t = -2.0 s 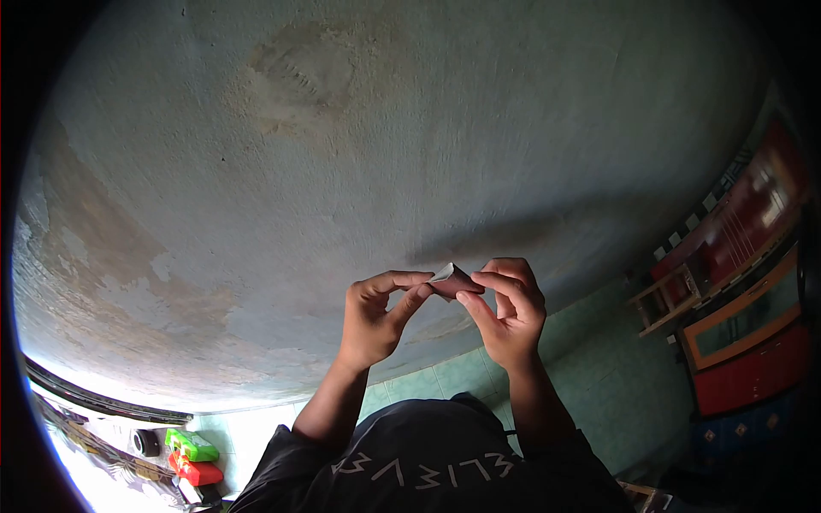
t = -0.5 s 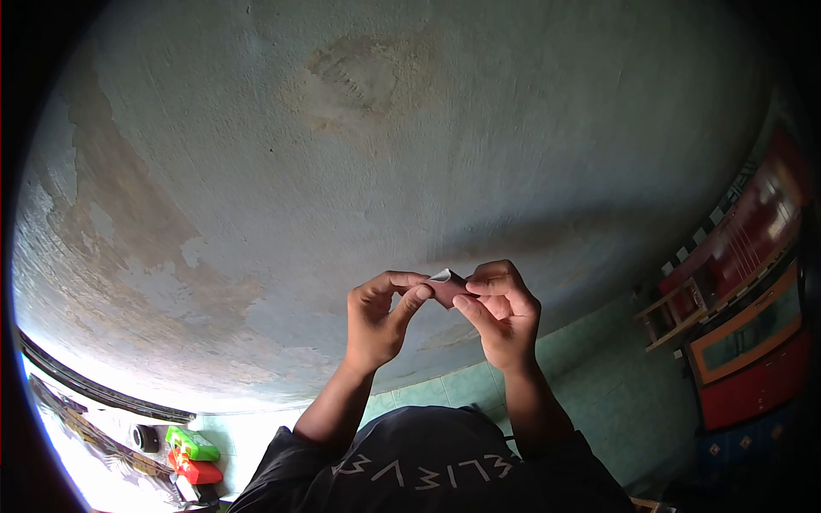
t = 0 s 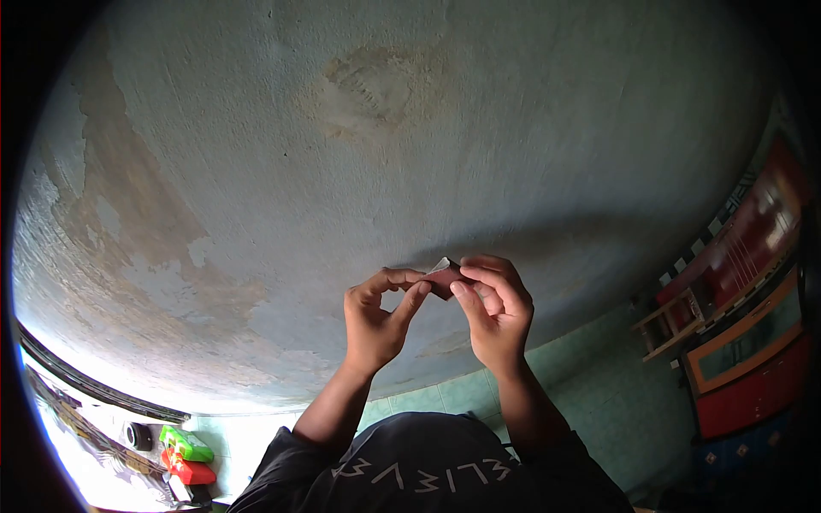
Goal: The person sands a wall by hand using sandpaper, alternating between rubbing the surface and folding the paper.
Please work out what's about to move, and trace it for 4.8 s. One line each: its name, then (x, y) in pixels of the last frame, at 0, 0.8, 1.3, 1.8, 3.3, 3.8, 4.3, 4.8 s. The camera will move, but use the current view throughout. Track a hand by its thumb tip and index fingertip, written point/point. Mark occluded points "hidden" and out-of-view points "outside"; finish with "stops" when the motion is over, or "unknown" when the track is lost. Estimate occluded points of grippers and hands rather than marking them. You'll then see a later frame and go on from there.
folded reddish-brown sandpaper: (444, 277) (497, 108) (523, 48) (433, 39) (643, 132) (646, 147) (644, 147) (650, 138)
left hand: (426, 288)/(420, 276) (285, 265)/(262, 248) (297, 253)/(275, 238) (299, 256)/(278, 237) (486, 224)/(476, 200) (524, 232)/(515, 213) (550, 236)/(542, 219) (546, 244)/(539, 228)
right hand: (454, 285)/(463, 272) (479, 135)/(508, 103) (513, 77)/(531, 46) (461, 56)/(450, 35) (638, 136)/(654, 121) (648, 143)/(656, 133) (648, 153)/(653, 147) (641, 155)/(653, 144)

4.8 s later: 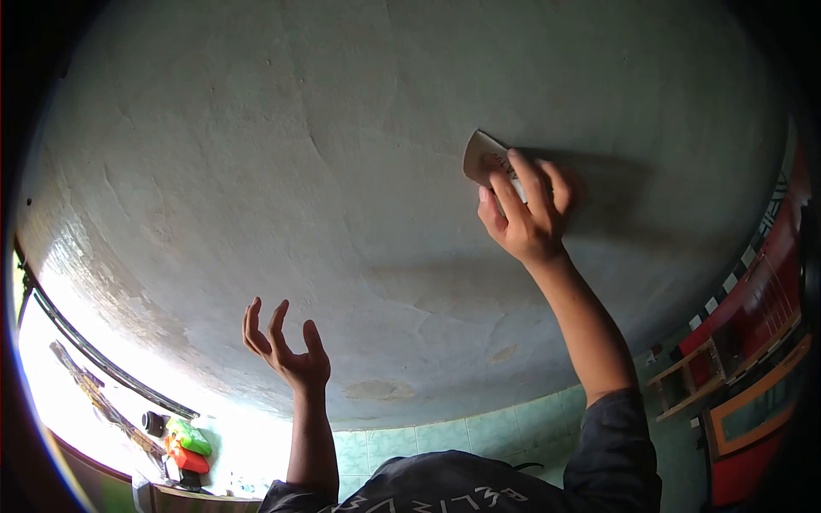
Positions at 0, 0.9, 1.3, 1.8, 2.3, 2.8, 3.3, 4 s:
folded reddish-brown sandpaper: (488, 162) (359, 226) (303, 262) (254, 309) (323, 313) (285, 308) (281, 299) (184, 254)
left hand: (305, 319)/(286, 305) (210, 344)/(196, 333) (171, 316)/(151, 307) (170, 320)/(148, 308) (190, 331)/(164, 317) stops
right hand: (476, 193)/(492, 168) (349, 236)/(353, 207) (285, 283)/(288, 258) (260, 317)/(260, 297) (310, 318)/(320, 299) (283, 322)/(281, 304) (270, 312)/(278, 291) (187, 274)/(175, 259)

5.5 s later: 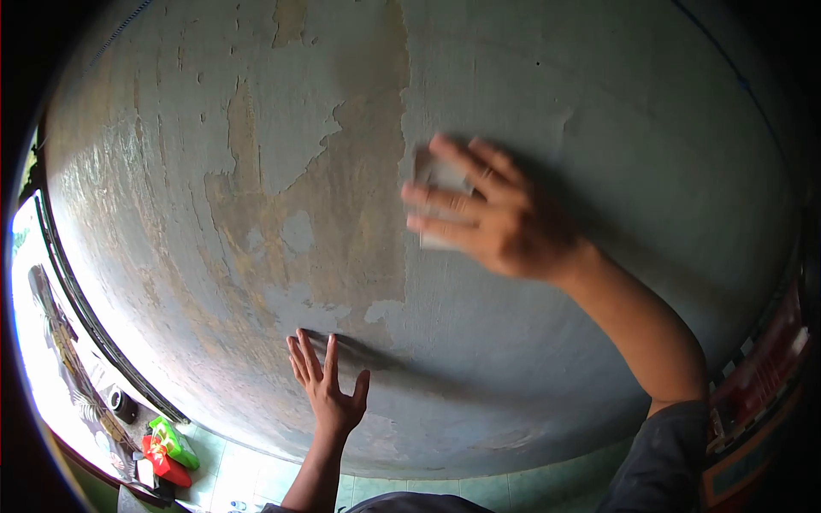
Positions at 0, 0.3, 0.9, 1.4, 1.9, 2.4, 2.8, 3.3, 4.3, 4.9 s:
folded reddish-brown sandpaper: (443, 186) (581, 44) (648, 123) (748, 158) (719, 173) (643, 250) (626, 156) (492, 26) (343, 154) (329, 42)
left hand: (361, 372)/(334, 335) (366, 374)/(337, 335) (453, 312)/(469, 254) (598, 152)/(620, 93) (611, 182)/(645, 127) (547, 245)/(589, 195) (388, 225)/(441, 163) (228, 215)/(240, 156) (237, 225)/(238, 169) (231, 238)/(230, 182)
right hand: (450, 223)/(416, 221) (552, 75)/(532, 54) (639, 166)/(629, 147) (732, 156)/(736, 144) (710, 191)/(709, 177) (655, 265)/(650, 253) (622, 203)/(613, 179) (482, 80)/(460, 54) (352, 182)/(328, 180) (315, 96)/(295, 83)

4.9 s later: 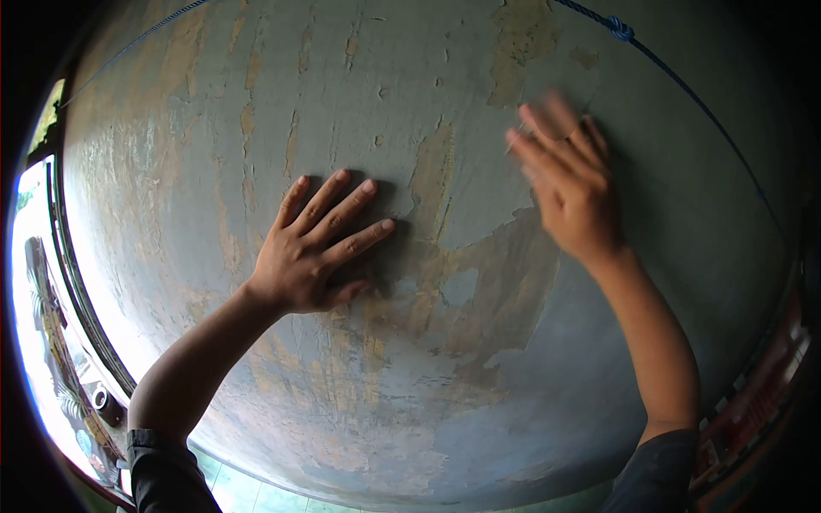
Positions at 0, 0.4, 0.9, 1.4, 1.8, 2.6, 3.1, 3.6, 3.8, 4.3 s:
folded reddish-brown sandpaper: (549, 132) (454, 154) (457, 130) (453, 148) (458, 143) (499, 214) (532, 334) (591, 373) (626, 367) (643, 377)
left hand: (366, 281)/(391, 224) (322, 263)/(334, 203) (320, 260)/(334, 204) (316, 258)/(329, 201) (318, 256)/(330, 201) (335, 285)/(337, 226) (387, 393)/(373, 353) (418, 422)/(392, 394) (442, 423)/(420, 398) (457, 424)/(422, 406)
right hand: (520, 173)/(504, 153) (454, 191)/(432, 176) (459, 163)/(448, 150) (451, 190)/(446, 173) (459, 182)/(448, 168) (499, 245)/(480, 231) (507, 354)/(500, 332) (573, 386)/(580, 367) (609, 375)/(618, 361) (631, 388)/(637, 376)

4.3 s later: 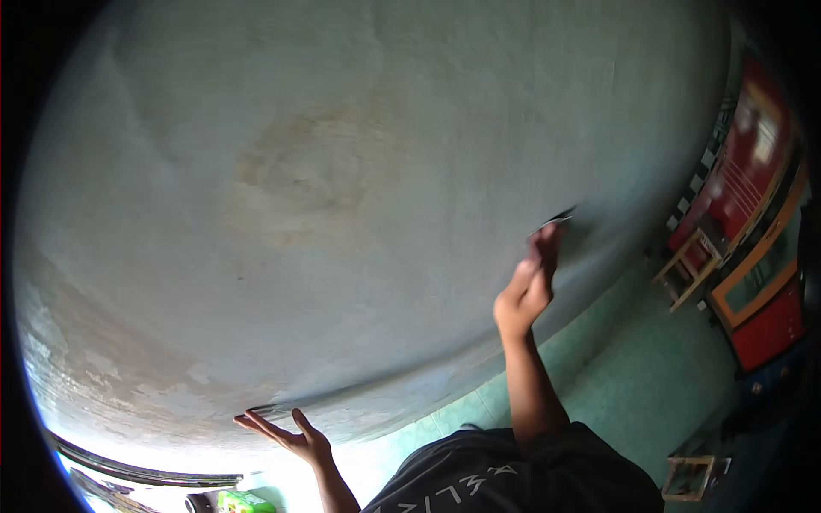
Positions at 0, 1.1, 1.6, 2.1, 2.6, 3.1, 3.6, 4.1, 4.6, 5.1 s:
folded reddish-brown sandpaper: (549, 232) (522, 215) (542, 219) (409, 314) (319, 394) (270, 395) (279, 379) (366, 360) (429, 323) (590, 250)
left hand: (292, 408)/(243, 410) (304, 394)/(249, 405) unknown
right hand: (529, 261)/(534, 233) (523, 242)/(509, 219) (530, 243)/(533, 212) (427, 337)/(409, 313) (319, 402)/(316, 392) (268, 409)/(278, 408) (278, 395)/(266, 375) (348, 374)/(356, 347) (415, 349)/(419, 321) (575, 248)/(572, 232)

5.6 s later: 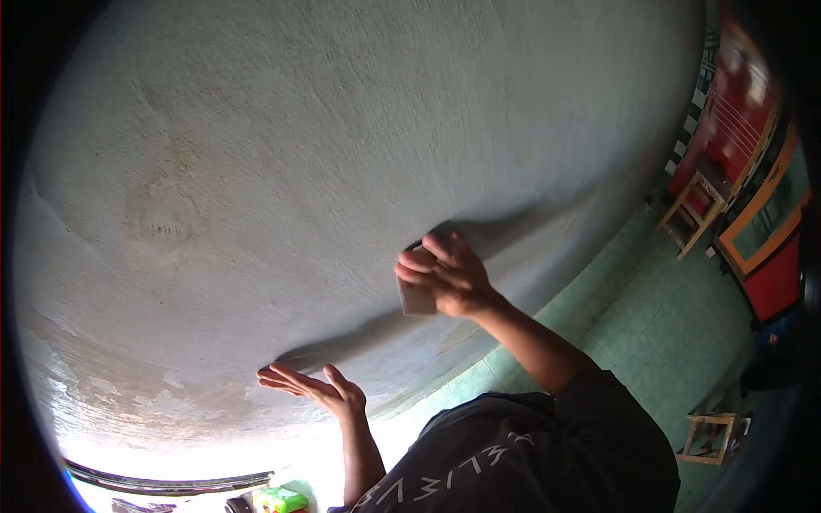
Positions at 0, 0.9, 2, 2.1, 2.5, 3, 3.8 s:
folded reddish-brown sandpaper: (418, 285) (448, 245) (261, 361) (242, 394) (224, 370) (197, 384) (197, 386)
left hand: (328, 364)/(271, 366) (281, 402)/(236, 396) (223, 427)/(187, 430) stops
right hand: (429, 271)/(418, 245) (424, 257)/(426, 227) (257, 372)/(250, 353) (244, 393)/(227, 380) (229, 381)/(214, 363) (202, 383)/(184, 369) (205, 387)/(180, 381)

